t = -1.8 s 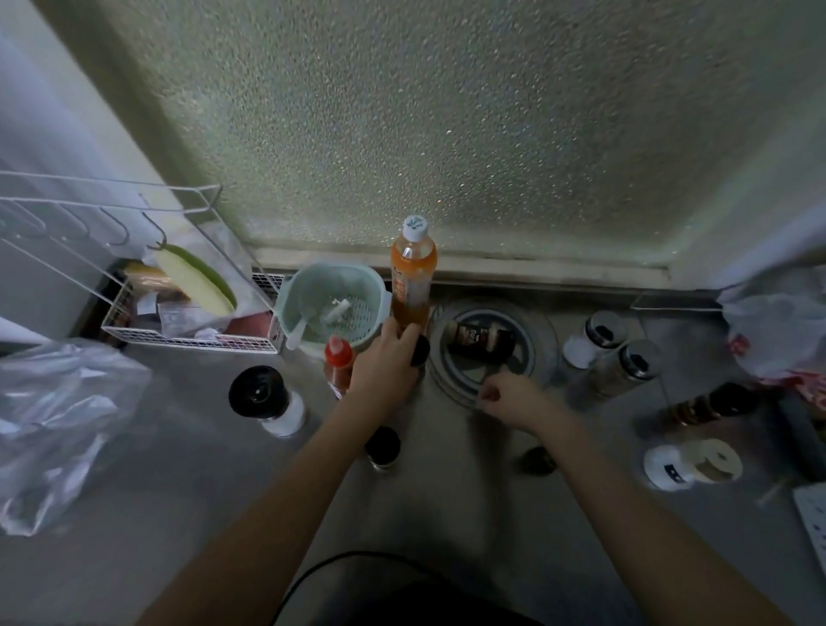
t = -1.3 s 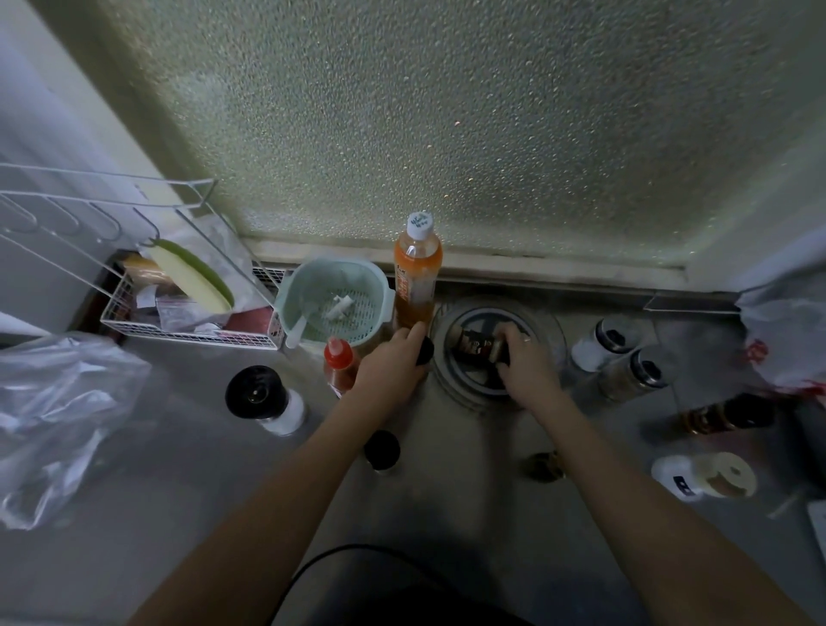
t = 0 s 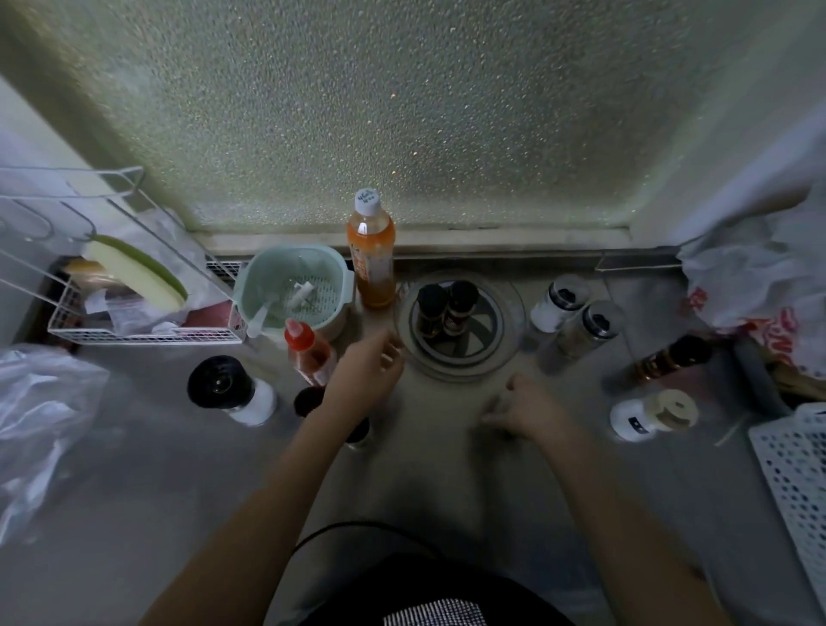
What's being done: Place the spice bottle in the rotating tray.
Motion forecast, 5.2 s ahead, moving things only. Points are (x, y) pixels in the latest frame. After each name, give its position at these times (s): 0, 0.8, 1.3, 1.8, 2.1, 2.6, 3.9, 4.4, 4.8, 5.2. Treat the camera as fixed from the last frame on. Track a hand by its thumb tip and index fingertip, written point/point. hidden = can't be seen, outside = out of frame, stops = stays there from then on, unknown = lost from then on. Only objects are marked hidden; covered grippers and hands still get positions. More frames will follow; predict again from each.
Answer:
small yellow-capped bottle: (501, 419) (473, 324) stops
small black-capped spice jar: (357, 434) (354, 427) (351, 423) (446, 342) (448, 350) stops
small black-capped spice jar: (311, 403) (311, 403) (346, 390) (384, 376) (434, 326) (417, 332) stops
red-capped sauce bottle: (308, 352) (308, 352) (308, 352) (308, 352) (308, 352) (298, 350) (413, 269) (415, 284) stops
glass shaker of brownish seasoning: (589, 329) (589, 329) (589, 329) (589, 329) (589, 329) (577, 333) (505, 316) (508, 326) stops
white bottle with beige cap: (652, 414) (652, 414) (652, 414) (652, 414) (652, 414) (652, 414) (652, 414) (652, 414) (652, 414) (609, 414)
salt grinder with black top: (232, 390) (232, 390) (232, 390) (232, 390) (232, 390) (232, 390) (232, 390) (232, 390) (232, 390) (250, 401)
left hand: (400, 356)/(402, 349) (395, 430)/(401, 392) (336, 399)/(343, 392) (401, 386)/(397, 363) (440, 331)/(443, 315) (367, 318)/(375, 309) (420, 274)/(416, 258) (381, 288)/(397, 257) (281, 366)/(269, 334) (264, 386)/(248, 367)
right hand: (489, 413)/(508, 395) (460, 330)/(482, 301) (334, 449)/(342, 400) (438, 344)/(447, 315) (460, 350)/(448, 311) (567, 326)/(592, 276) (491, 330)/(496, 284) (623, 363)/(644, 337) unknown

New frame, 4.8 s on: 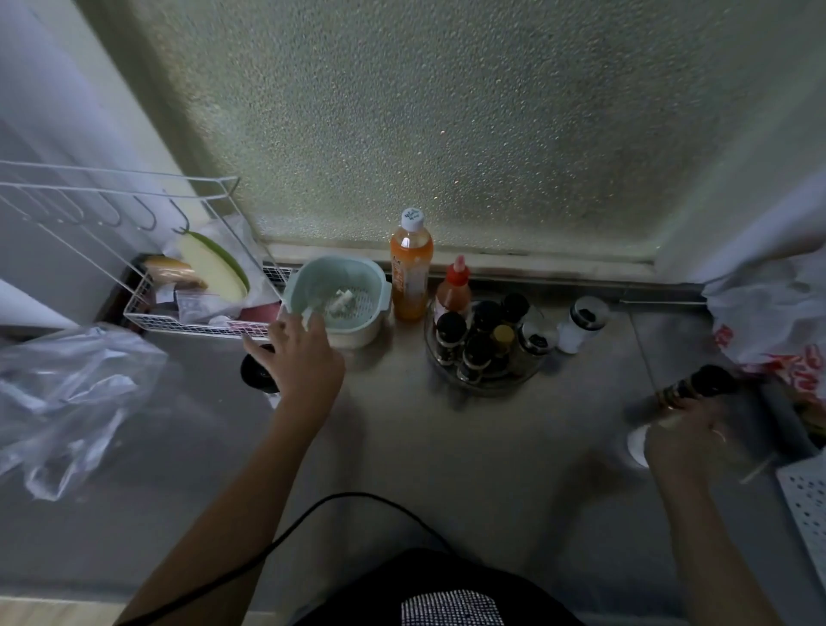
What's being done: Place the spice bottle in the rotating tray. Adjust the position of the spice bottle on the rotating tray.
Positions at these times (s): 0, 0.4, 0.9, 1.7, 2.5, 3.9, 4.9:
clear round rotating tray: (488, 343) (488, 343) (488, 343) (488, 343) (488, 343) (475, 355) (477, 352)
glass shaker of white seasoning: (581, 324) (581, 324) (581, 324) (581, 324) (581, 324) (573, 324) (504, 361)
white bottle with beige cap: (652, 443) (628, 437) (591, 290) (527, 285) stops
salt grinder with black top: (261, 376) (290, 389) (389, 368) (419, 361) (443, 347) (482, 272) (482, 272)
left hand: (322, 359)/(314, 329) (304, 376)/(292, 358) (401, 365)/(389, 339) (422, 391)/(424, 355) (462, 359)/(439, 304) (442, 405)/(453, 380) (450, 424)/(467, 384)

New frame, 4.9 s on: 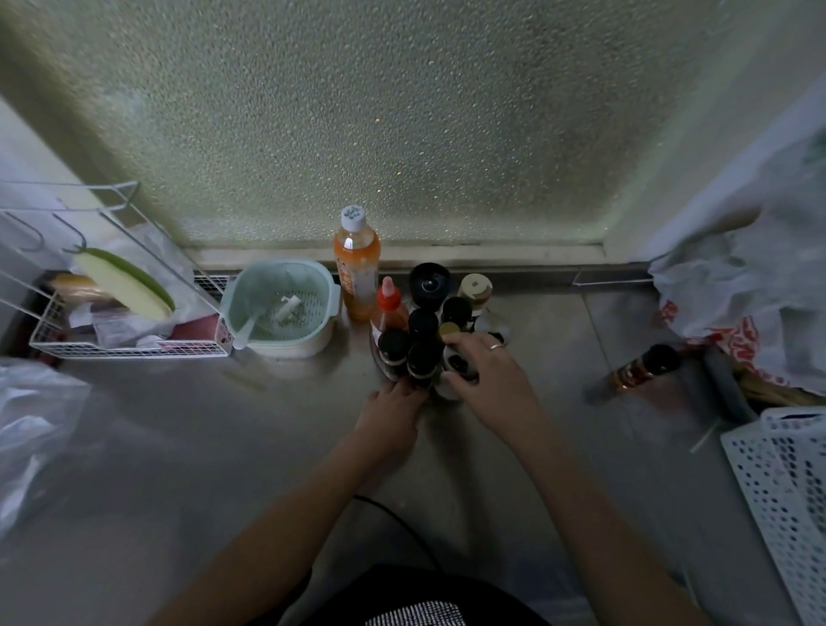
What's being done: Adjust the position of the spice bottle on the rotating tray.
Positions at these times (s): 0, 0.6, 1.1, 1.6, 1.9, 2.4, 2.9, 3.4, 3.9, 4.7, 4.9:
clear round rotating tray: (436, 348) (437, 349) (434, 347) (437, 347) (436, 347) (469, 375) (468, 373) (470, 373) (469, 372) stops
small yellow-capped bottle: (449, 332) (449, 332) (449, 332) (449, 332) (449, 332) (449, 332) (449, 332) (449, 332) (449, 332) (482, 358) (481, 357)
glass shaker of white seasoning: (456, 370) (458, 371) (457, 368) (477, 400) stops
tall dark spice bottle with black cap: (644, 368) (644, 368) (644, 368) (644, 368) (628, 348) (591, 300) (567, 311) (547, 345) (524, 355) stops
left hand: (413, 426)/(428, 383) (418, 420)/(432, 389) (416, 424)/(435, 389) (424, 423)/(443, 390) (427, 420)/(445, 391) (449, 446)/(475, 415) (428, 423)/(432, 387) (429, 434)/(431, 398) (429, 439)/(430, 408) (428, 446)/(431, 400) (428, 449)/(435, 405)
right hand: (446, 374)/(445, 338) (463, 379)/(446, 344) (458, 374)/(451, 338) (598, 334)/(600, 315) (624, 359)/(632, 342) (568, 304)/(594, 274) (545, 313)/(563, 287) (524, 352)/(530, 332) (538, 356)/(538, 358) (465, 352)/(494, 348) (475, 346)/(496, 346)

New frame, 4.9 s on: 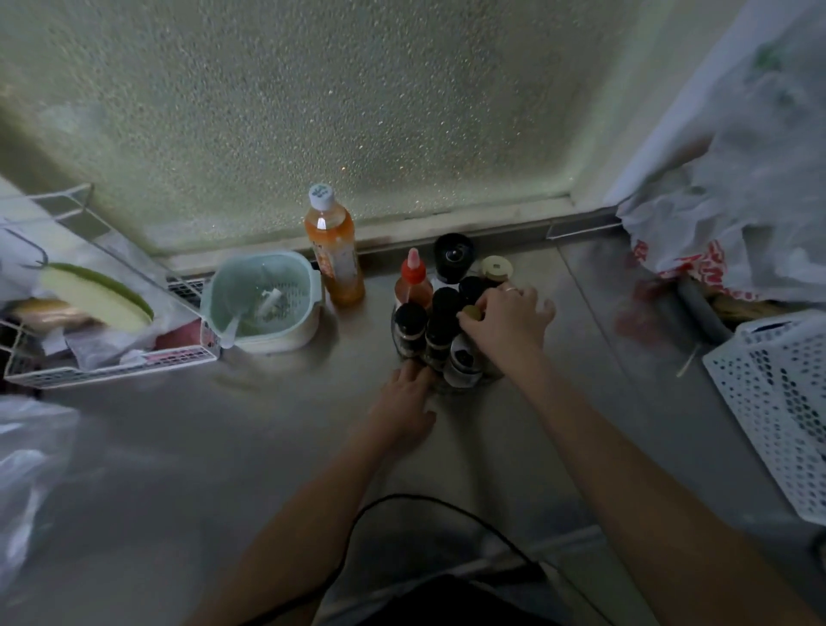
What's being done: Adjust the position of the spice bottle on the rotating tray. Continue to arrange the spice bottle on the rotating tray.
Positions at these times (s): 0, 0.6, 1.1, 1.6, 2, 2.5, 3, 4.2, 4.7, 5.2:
small yellow-capped bottle: (470, 315) (576, 348) (544, 383) (537, 379) stops
white bottle with beige cap: (496, 270) (496, 270) (496, 270) (496, 270) (496, 270) (411, 329) (429, 264) (511, 263) (505, 271) (499, 298)
tall dark spice bottle with black cap: (510, 294) (510, 294) (510, 294) (510, 294) (510, 294) (510, 294) hidden (419, 298) (422, 302) (418, 310)
left hand: (432, 415)/(432, 373) (442, 400)/(457, 388) (493, 411)/(514, 374) (430, 413)/(434, 392) (439, 412)/(438, 398) (422, 357)/(402, 325) (438, 296)/(405, 262) (425, 329)/(416, 308) (426, 329)/(417, 313) (420, 333)/(414, 319)
right hand: (462, 307)/(482, 305) (591, 339)/(598, 342) (548, 369)/(561, 352) (545, 356)/(549, 349) (559, 303)/(553, 300) (474, 266)/(470, 264) (410, 298)/(396, 252) (489, 285)/(489, 266) (482, 284)/(494, 264) (483, 310)/(487, 282)

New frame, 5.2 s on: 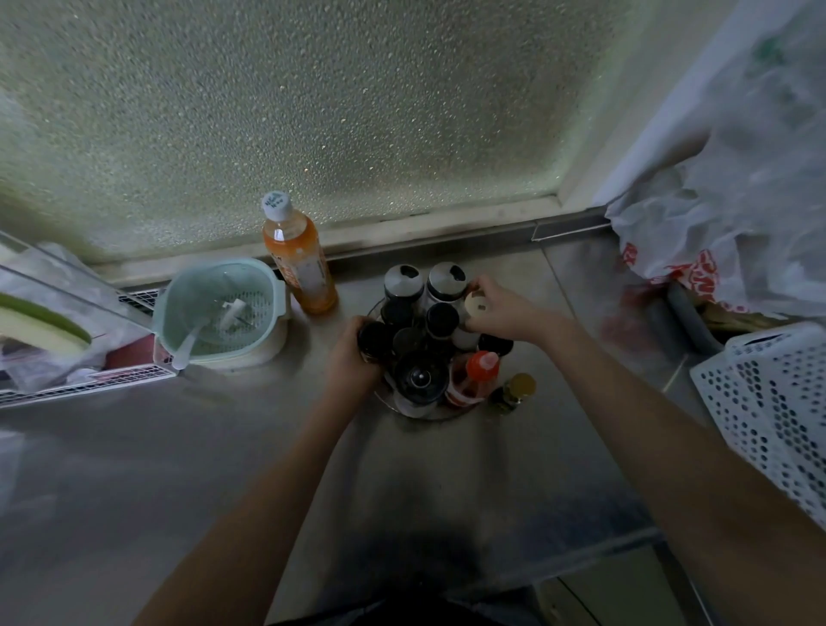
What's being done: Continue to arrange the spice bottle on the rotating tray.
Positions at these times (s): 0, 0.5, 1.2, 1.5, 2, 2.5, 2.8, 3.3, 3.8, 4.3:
small black-capped spice jar: (494, 343) (494, 343) (494, 343) (494, 343) (494, 343) (494, 343) (494, 343) (494, 343) (492, 336) (501, 324)
red-capped sauce bottle: (472, 378) (472, 378) (472, 378) (472, 378) (472, 378) (472, 378) (472, 378) (472, 378) (472, 378) (483, 363)
salt grinder with black top: (419, 385) (418, 389) (395, 276) (350, 295) (357, 322) (360, 338) (363, 345) (376, 335) stops
tall dark spice bottle with black cap: (376, 342) (388, 353) (383, 360) (375, 371) (382, 385) (386, 398) (385, 400) (381, 385) (400, 371) (390, 383)
left hand: (391, 350)/(383, 337) (410, 370)/(400, 314) (404, 373)/(407, 329) (398, 384)/(400, 350) (393, 397)/(393, 362) (396, 415)/(398, 372) (395, 412)/(398, 370) (394, 397)/(386, 359) (411, 392)/(386, 364) (504, 379)/(475, 339)
right hand: (459, 324)/(465, 292) (415, 364)/(405, 333) (392, 260)/(410, 216) (347, 303)/(354, 257) (355, 331)/(348, 293) (380, 336)/(341, 319) (376, 333)/(340, 332) (377, 294)/(374, 259) (497, 325)/(496, 310) (485, 330)/(496, 308)

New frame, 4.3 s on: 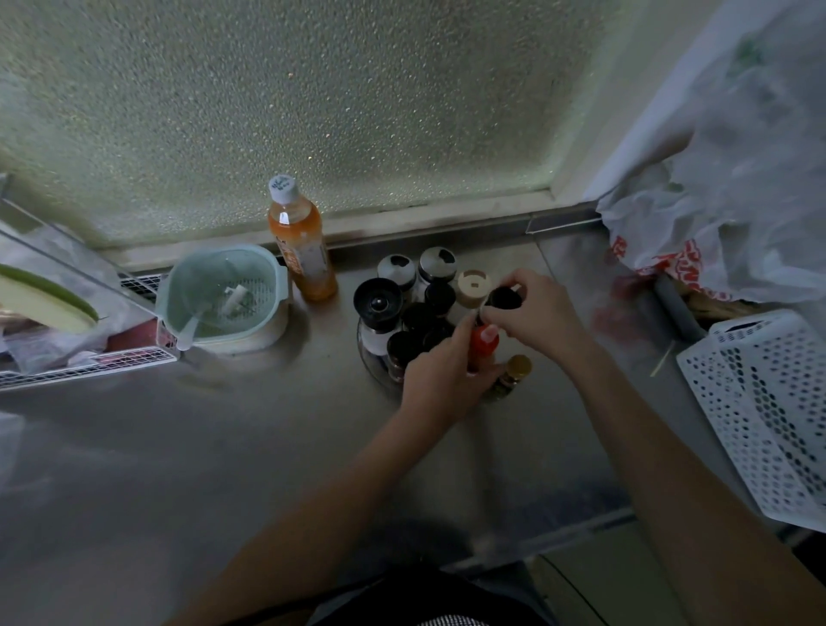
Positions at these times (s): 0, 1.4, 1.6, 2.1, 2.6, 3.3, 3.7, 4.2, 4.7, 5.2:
small black-capped spice jar: (438, 336) hidden hidden (459, 372) (443, 385) stops
small yellow-capped bottle: (511, 374) (511, 374) (511, 374) (514, 375) (500, 358) (476, 365) (463, 373) stops
small black-capped spice jar: (499, 303) (472, 335) (453, 338) stops
red-capped sauce bottle: (481, 345) (537, 313) (508, 326) (499, 338) stops
tall dark spice bottle with black cap: (401, 354) (401, 354) (401, 354) (411, 359) (421, 364) (418, 357) (403, 353) stops
left hand: (502, 358)/(474, 320) (466, 330)/(471, 308) (453, 341)/(463, 323) (439, 386)/(431, 345) (408, 370)/(410, 341) (428, 392)/(410, 364) (383, 382)/(358, 369) (400, 383)/(375, 367) (442, 379)/(386, 360) (414, 383)/(395, 374)
right hand: (484, 312)/(494, 291) (511, 319)/(521, 280) (484, 337)/(487, 301) (496, 393)/(505, 357) (487, 365)/(505, 339) (461, 382)/(472, 350) (488, 364)/(499, 355) (467, 362)/(487, 336) (467, 366)/(485, 340) (454, 389)/(461, 371)

